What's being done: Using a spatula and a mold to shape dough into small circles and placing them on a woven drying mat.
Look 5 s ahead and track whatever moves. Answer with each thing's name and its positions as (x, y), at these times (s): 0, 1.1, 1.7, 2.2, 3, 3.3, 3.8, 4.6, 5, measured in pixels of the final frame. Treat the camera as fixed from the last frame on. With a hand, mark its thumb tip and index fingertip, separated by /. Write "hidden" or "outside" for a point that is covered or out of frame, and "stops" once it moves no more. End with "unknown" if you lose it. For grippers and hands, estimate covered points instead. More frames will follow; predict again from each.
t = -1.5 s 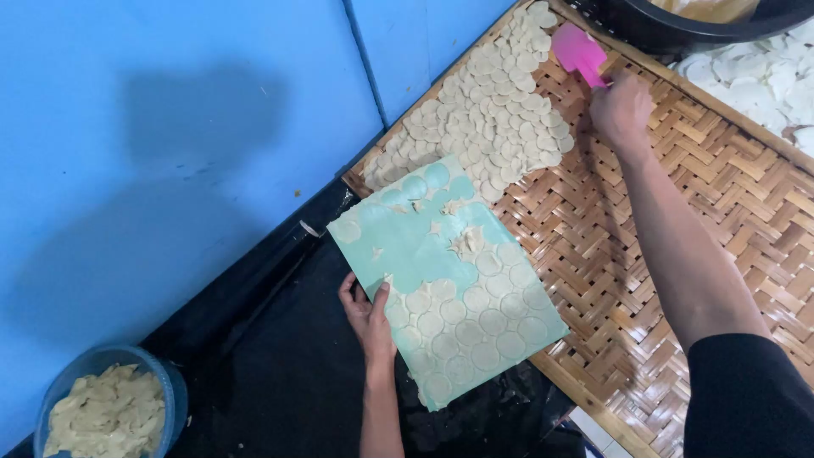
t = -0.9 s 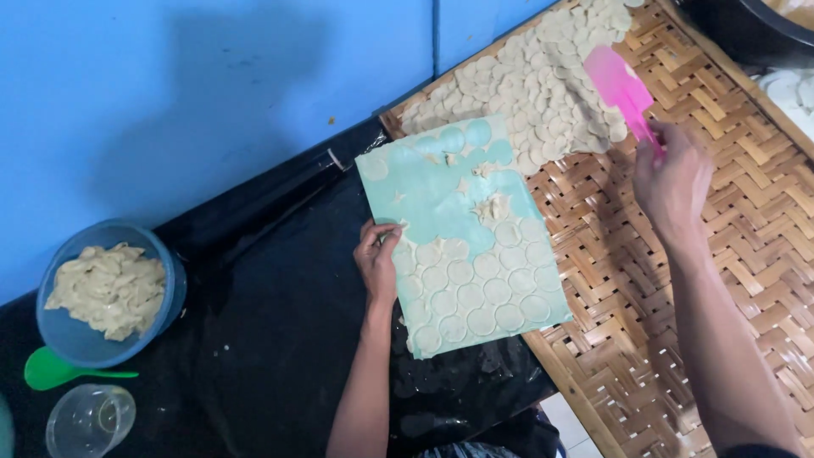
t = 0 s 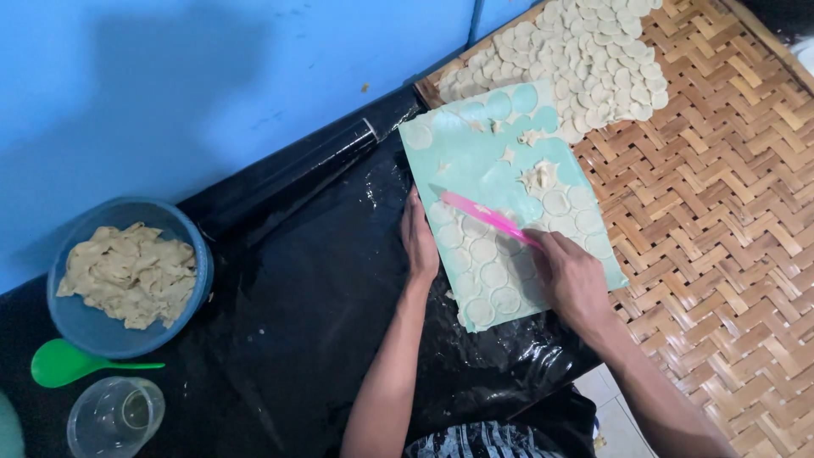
pink spatula: (493, 220) (545, 195) (489, 161) (478, 159) (479, 165) (473, 168) (478, 162) (457, 120) (483, 169)
mint green dough mold sheet: (509, 206) (500, 218) (510, 225) (509, 232) (512, 233) (506, 232) (510, 235) (514, 243) (514, 242)
left hand: (412, 195)/(422, 173) (423, 209)/(432, 194) (424, 214)/(433, 199) (428, 219)/(436, 205) (429, 223)/(438, 210) stops
right hand: (537, 256)/(527, 233) (567, 234)/(571, 219) (516, 196)/(522, 188) (508, 193)/(510, 181) (509, 196)/(509, 184) (508, 200)/(505, 200) (506, 197)/(512, 188) (468, 167)/(480, 159) (510, 205)/(517, 197)

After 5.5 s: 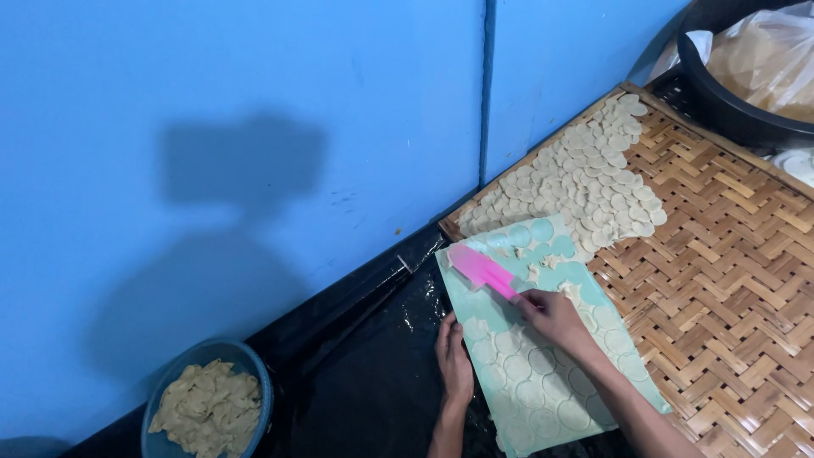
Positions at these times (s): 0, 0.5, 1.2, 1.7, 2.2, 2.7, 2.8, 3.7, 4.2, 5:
pink spatula: (487, 274) (522, 251) (663, 136) (679, 126) (603, 228) (631, 314) (627, 319) (520, 333) (576, 312) (553, 278)
mint green dough mold sheet: (543, 335) (529, 332) (537, 324) (541, 324) (533, 334) (515, 341) (499, 329) stops
left hand: (457, 324)/(465, 311) (453, 323)/(461, 311) (452, 323)/(456, 310) (452, 322)/(455, 310) (443, 322)/(455, 313) (429, 315)/(447, 307) (410, 316)/(426, 301) (405, 319)/(420, 301) stops
right hand: (517, 297)/(518, 297) (554, 288)/(537, 293) (668, 165)/(678, 165) (686, 157)/(701, 155) (630, 271)/(634, 257) (654, 364)/(663, 348) (652, 368)/(662, 351) (556, 378)/(553, 354) (613, 358)/(607, 332) (595, 323)/(585, 295)

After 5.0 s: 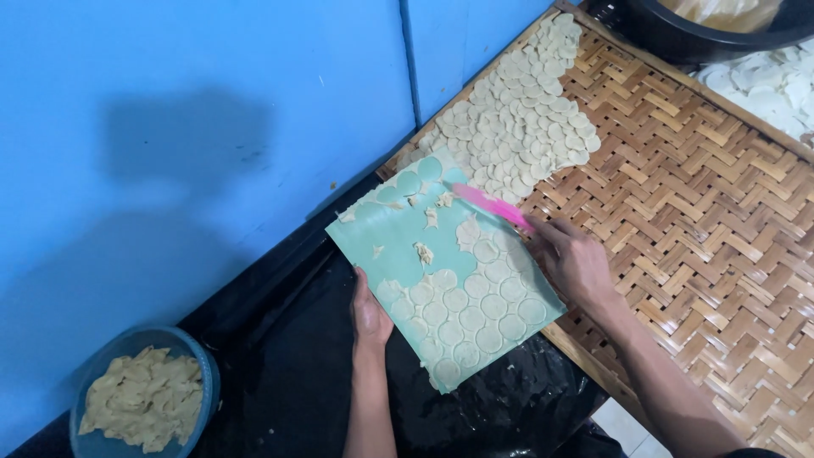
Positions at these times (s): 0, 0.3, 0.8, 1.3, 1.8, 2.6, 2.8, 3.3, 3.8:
pink spatula: (496, 209) (513, 228) (509, 217) (506, 208) (512, 253) (470, 261) (485, 251) (529, 249) (519, 244)
right hand: (537, 246)/(527, 220) (555, 262)/(546, 232) (556, 248)/(542, 223) (541, 242)/(536, 224) (554, 279)/(545, 258) (512, 289)/(502, 269) (524, 283)/(515, 266) (564, 280)/(566, 265) (553, 275)/(550, 261)

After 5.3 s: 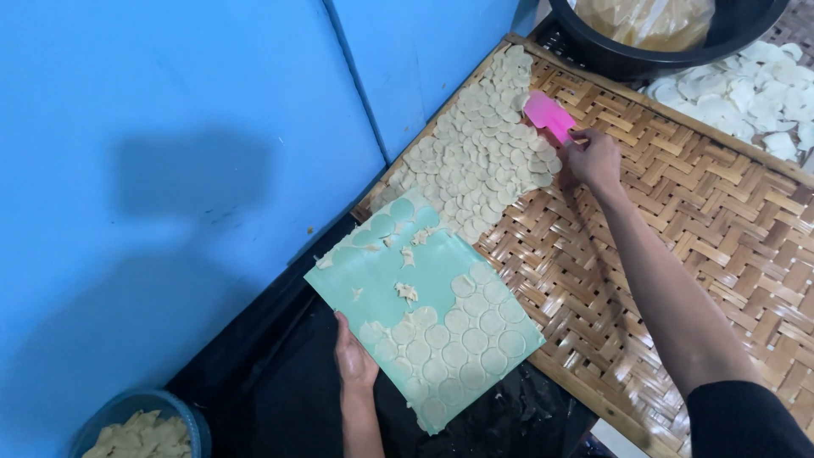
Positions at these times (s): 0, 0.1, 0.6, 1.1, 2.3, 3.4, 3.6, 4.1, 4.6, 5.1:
pink spatula: (553, 120) (555, 118) (553, 142) (520, 289) (558, 176) (540, 187) (529, 276) (539, 290) (536, 289) (525, 289)
right hand: (569, 143)/(573, 133) (572, 142)/(574, 129) (580, 180)/(580, 166) (557, 321)/(558, 306) (587, 213)/(587, 204) (578, 219)/(572, 204) (571, 307)/(563, 285) (572, 324)/(572, 308) (570, 320)/(570, 306) (559, 314)/(557, 298)

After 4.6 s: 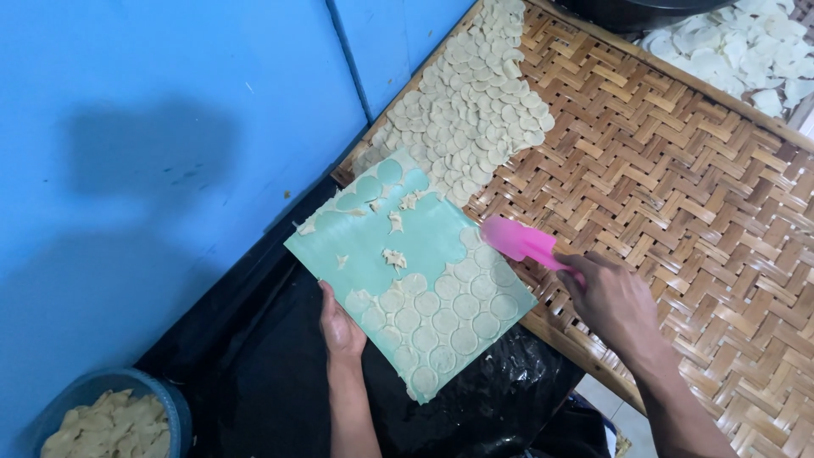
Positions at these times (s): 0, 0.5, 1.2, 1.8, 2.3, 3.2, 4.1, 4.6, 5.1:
pink spatula: (525, 244) (514, 245) (573, 124) (557, 81) (520, 205) (526, 240) (521, 256) (505, 200) (570, 78)
right hand: (558, 274)/(558, 261) (547, 269)/(545, 254) (590, 164)/(594, 147) (582, 124)/(579, 98) (558, 235)/(555, 215) (581, 268)/(567, 250) (573, 272)/(558, 259) (547, 230)/(540, 214) (586, 116)/(586, 99)

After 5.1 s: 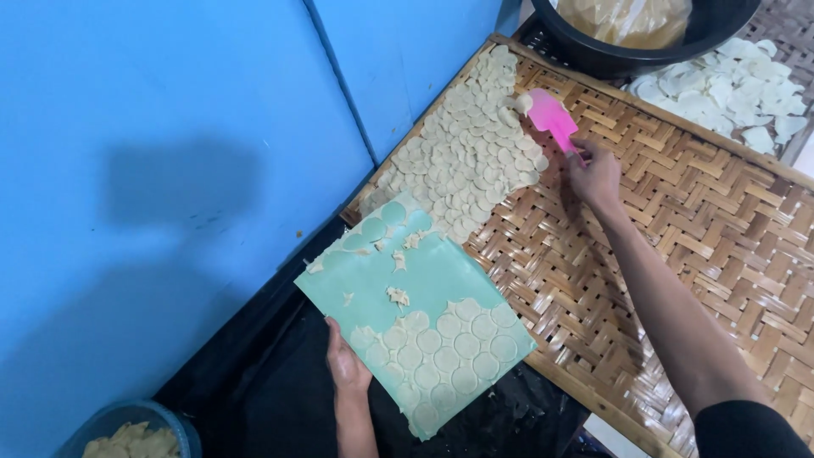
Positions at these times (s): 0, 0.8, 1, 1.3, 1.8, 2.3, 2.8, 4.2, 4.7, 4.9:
pink spatula: (556, 121) (542, 100) (494, 218) (500, 256) (532, 275) (527, 279) (514, 277) (548, 121) (559, 114) (557, 113)
mint green dough mold sheet: (415, 314) (416, 314) (414, 312) (412, 311) (384, 287) stops
left hand: (327, 318)/(350, 297) (327, 317)/(347, 299) (324, 319)/(346, 298) (321, 322)/(345, 300) (299, 322)/(319, 294) (295, 326)/(317, 295) (296, 324)/(318, 295) (304, 314)/(325, 287) stops
right hand: (573, 155)/(572, 139) (566, 143)/(565, 121) (535, 242)/(528, 227) (537, 292)/(532, 274) (568, 312)/(566, 292) (558, 309)/(561, 294) (546, 302)/(544, 290) (565, 148)/(567, 136) (576, 158)/(577, 129) (582, 149)/(580, 131)

